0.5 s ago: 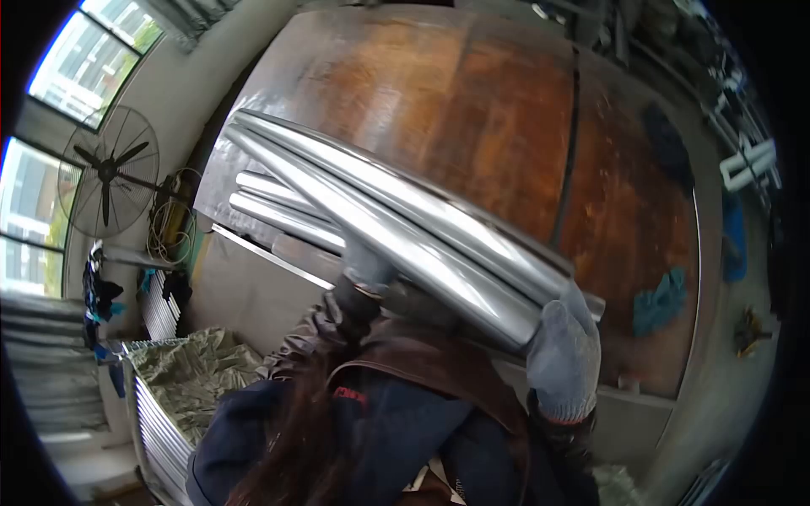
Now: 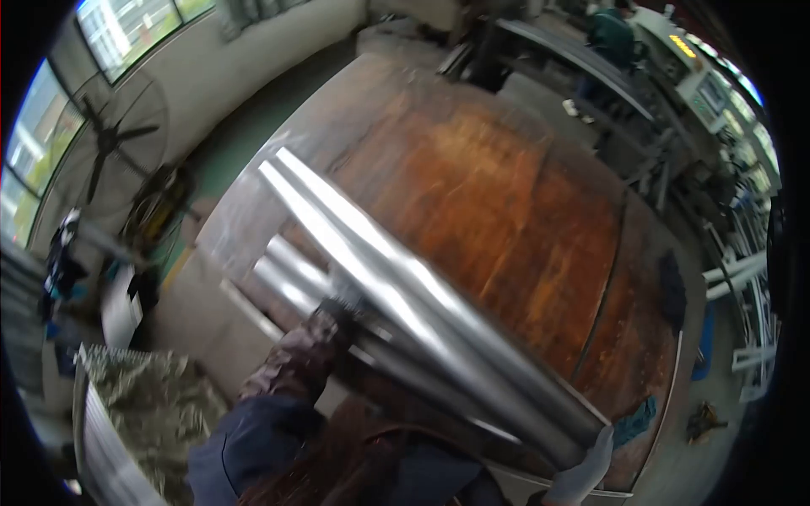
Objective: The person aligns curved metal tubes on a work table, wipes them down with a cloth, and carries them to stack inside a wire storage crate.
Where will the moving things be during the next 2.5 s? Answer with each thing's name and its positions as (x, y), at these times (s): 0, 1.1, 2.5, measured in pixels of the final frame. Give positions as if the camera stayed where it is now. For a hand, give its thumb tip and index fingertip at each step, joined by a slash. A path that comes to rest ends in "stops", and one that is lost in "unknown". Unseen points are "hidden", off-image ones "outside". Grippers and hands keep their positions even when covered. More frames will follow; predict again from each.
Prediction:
bundle of shiny metal tubes: (411, 304) outside hidden
left hand: (356, 252)/(340, 256) outside unknown
right hand: (596, 416)/(595, 401) (477, 363)/(454, 366) outside

